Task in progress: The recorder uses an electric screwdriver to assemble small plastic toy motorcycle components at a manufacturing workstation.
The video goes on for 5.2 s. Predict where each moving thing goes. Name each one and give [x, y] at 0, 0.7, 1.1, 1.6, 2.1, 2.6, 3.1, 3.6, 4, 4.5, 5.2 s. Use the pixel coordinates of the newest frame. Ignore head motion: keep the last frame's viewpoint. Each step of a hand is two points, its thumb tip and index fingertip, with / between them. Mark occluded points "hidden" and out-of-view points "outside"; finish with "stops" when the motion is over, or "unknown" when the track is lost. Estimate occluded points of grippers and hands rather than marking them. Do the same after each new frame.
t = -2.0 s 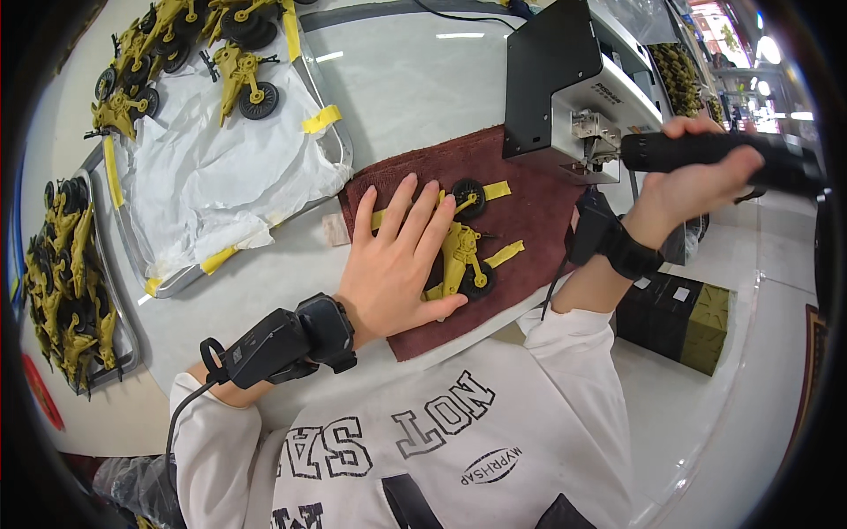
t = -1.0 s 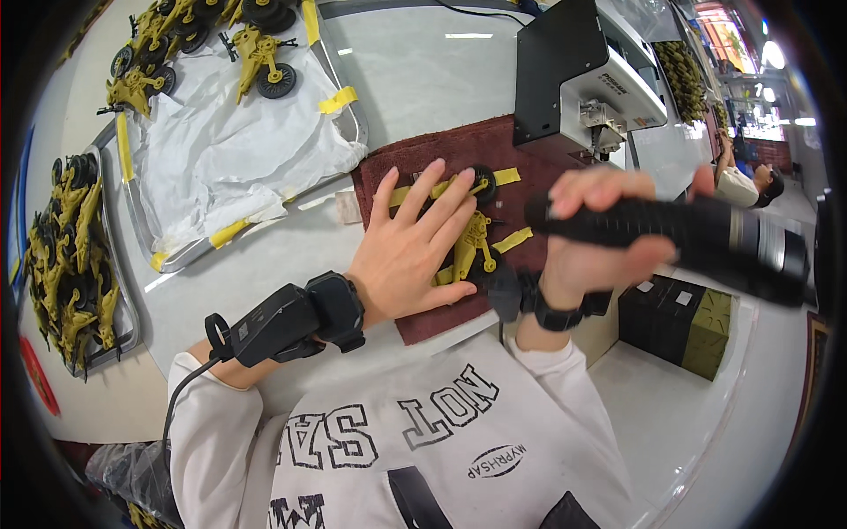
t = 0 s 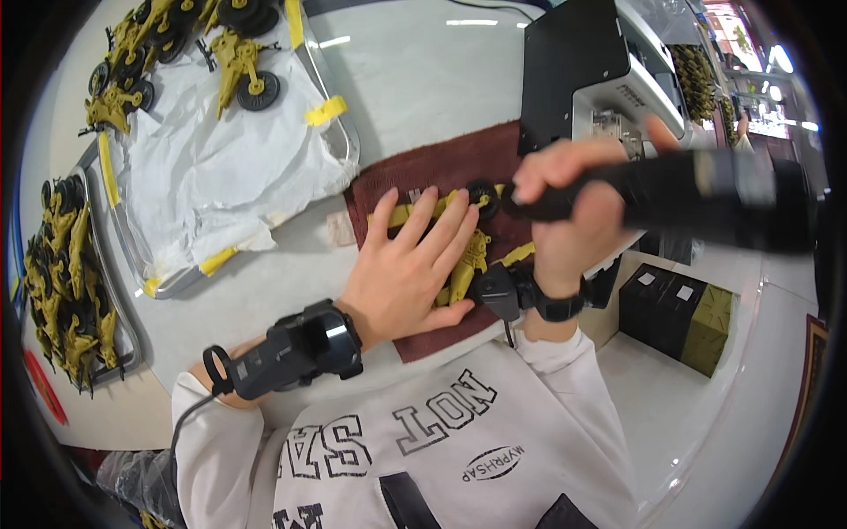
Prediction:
black electric screwdriver: [668, 196] [704, 253] [630, 375] [621, 389] [740, 260] [694, 303] [640, 358] [638, 343] [630, 479] [550, 505] [605, 476]
yellow toy motorcycle: [467, 255] [470, 254] [473, 256] [471, 257] [474, 255] [468, 258] [469, 262] [467, 253] [468, 279] [38, 345] hidden
left hand: [464, 304]/[472, 211] [471, 305]/[474, 205] [463, 308]/[481, 211] [460, 301]/[477, 213] [464, 308]/[482, 213] [454, 308]/[478, 213] [452, 310]/[481, 218] [459, 306]/[475, 213] [460, 333]/[481, 241] unknown
right hand: [605, 195]/[649, 113] [704, 275]/[725, 190] [612, 435]/[693, 298] [478, 376]/[562, 309] [770, 270]/[782, 226] [700, 343]/[731, 236] [612, 394]/[668, 280] [569, 347]/[645, 264] [640, 517]/[733, 484] [695, 495]/[742, 460] [688, 496]/[717, 486]

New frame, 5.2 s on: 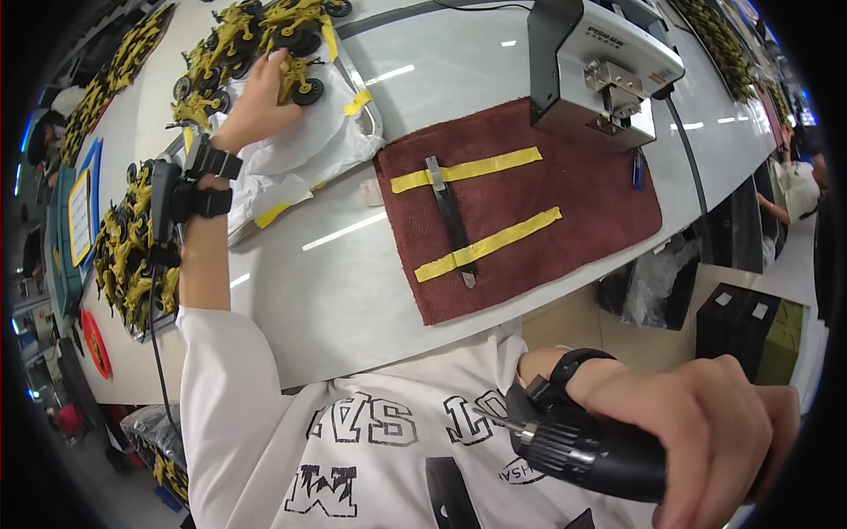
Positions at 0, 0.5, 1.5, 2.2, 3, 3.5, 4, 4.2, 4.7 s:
black electric screwdriver: [622, 456] [651, 400] [674, 273] [743, 80] [653, 170] [628, 153] [754, 132] [744, 100] [755, 116]
yellow toy motorcycle: [292, 75] [298, 75] [486, 211] [498, 208] stops
left hand: [294, 106]/[284, 48] [297, 110]/[273, 60] [484, 274]/[485, 170] [491, 278]/[501, 183] [482, 281]/[508, 221] [482, 281]/[509, 224] [484, 278]/[505, 222] [483, 277]/[506, 216] [486, 277]/[512, 214]

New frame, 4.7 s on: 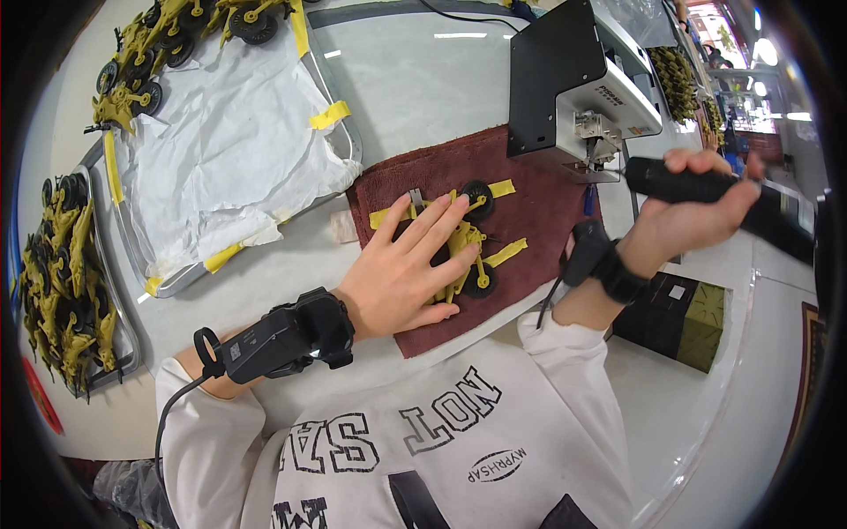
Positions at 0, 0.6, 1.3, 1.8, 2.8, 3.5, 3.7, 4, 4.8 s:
black electric screwdriver: [721, 196] [657, 250] [728, 198] [684, 215] [627, 195] [691, 214] [720, 203] [712, 154] [654, 193]
right hand: [756, 188]/[745, 149] [685, 287]/[672, 165] [755, 185]/[743, 153] [706, 208]/[689, 151] [531, 230]/[564, 139] [695, 193]/[696, 158] [739, 178]/[741, 160] [713, 116]/[713, 118] [646, 181]/[648, 119]

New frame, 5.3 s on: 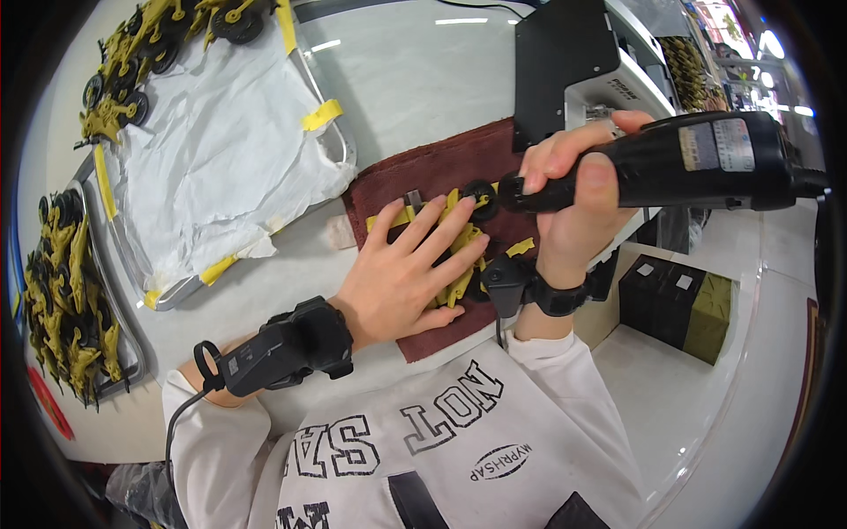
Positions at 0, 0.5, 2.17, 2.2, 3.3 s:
black electric screwdriver: [655, 165] [738, 170] [696, 282] [717, 277] [617, 380]
right hand: [594, 160]/[614, 99] [747, 137]/[750, 124] [698, 308]/[724, 233] [734, 282]/[751, 221] [516, 386]/[600, 287]

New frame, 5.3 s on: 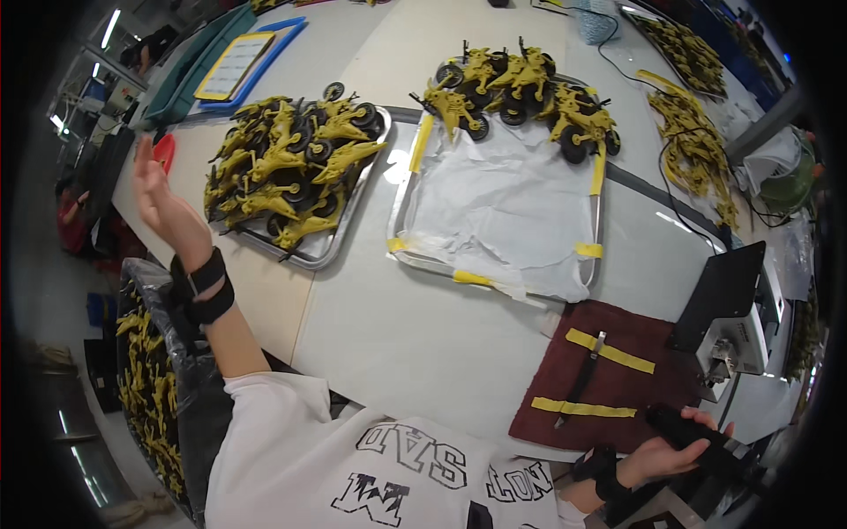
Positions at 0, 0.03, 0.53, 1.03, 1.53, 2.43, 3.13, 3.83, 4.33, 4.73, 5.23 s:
black electric screwdriver: [695, 440] [697, 444] [690, 459] [696, 456] [702, 455] [703, 451] [764, 437] [766, 429] [724, 455] [703, 444] [702, 403]
yellow toy motorcycle: [450, 108] [450, 108] [447, 103] [584, 396] [595, 395] [596, 391] stops
left hand: [159, 166]/[160, 142] [139, 151]/[145, 112] [422, 115]/[449, 85] [570, 364]/[621, 376] [579, 412]/[614, 385] [583, 412]/[618, 377] [574, 419]/[612, 375] [569, 423]/[618, 375] [572, 427]/[620, 387] [566, 425]/[611, 395] [564, 419]/[601, 394]
right hand: [708, 442]/[728, 417] [707, 442]/[728, 418] [685, 453]/[719, 433] [687, 448]/[725, 421] [701, 453]/[729, 423] [705, 452]/[729, 421] unknown

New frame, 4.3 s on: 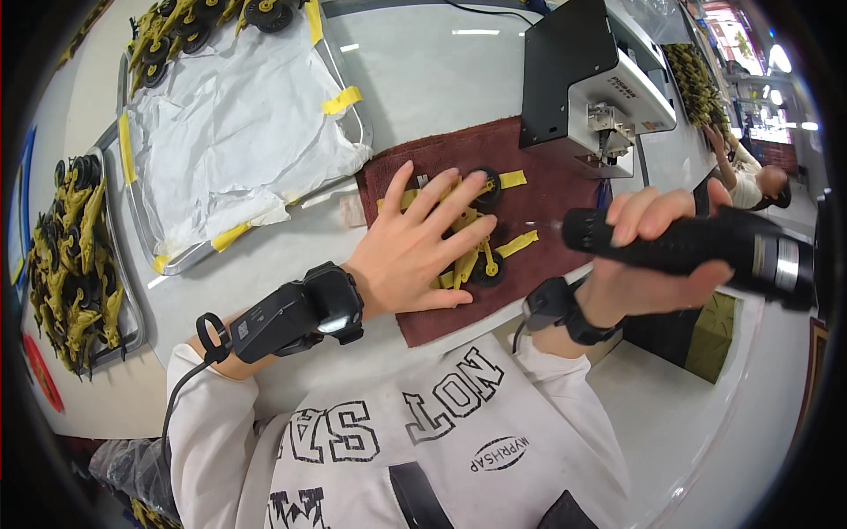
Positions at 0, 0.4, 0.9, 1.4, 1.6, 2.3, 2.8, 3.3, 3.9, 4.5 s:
black electric screwdriver: [691, 246] [653, 256] [613, 211] [723, 165] [711, 210] [649, 255] [637, 239] [723, 153] [665, 220] [651, 191]
left hand: [468, 294]/[489, 220] [460, 296]/[484, 236] [453, 291]/[473, 242] [463, 290]/[483, 226] [465, 293]/[485, 227] unknown
right hand: [735, 300]/[713, 173] [680, 347]/[673, 158] [565, 262]/[562, 134] [747, 143]/[730, 126] [739, 209]/[716, 165] [681, 325]/[663, 175] [602, 275]/[620, 175] [746, 133]/[729, 109] [696, 253]/[668, 140] [689, 208]/[647, 118]

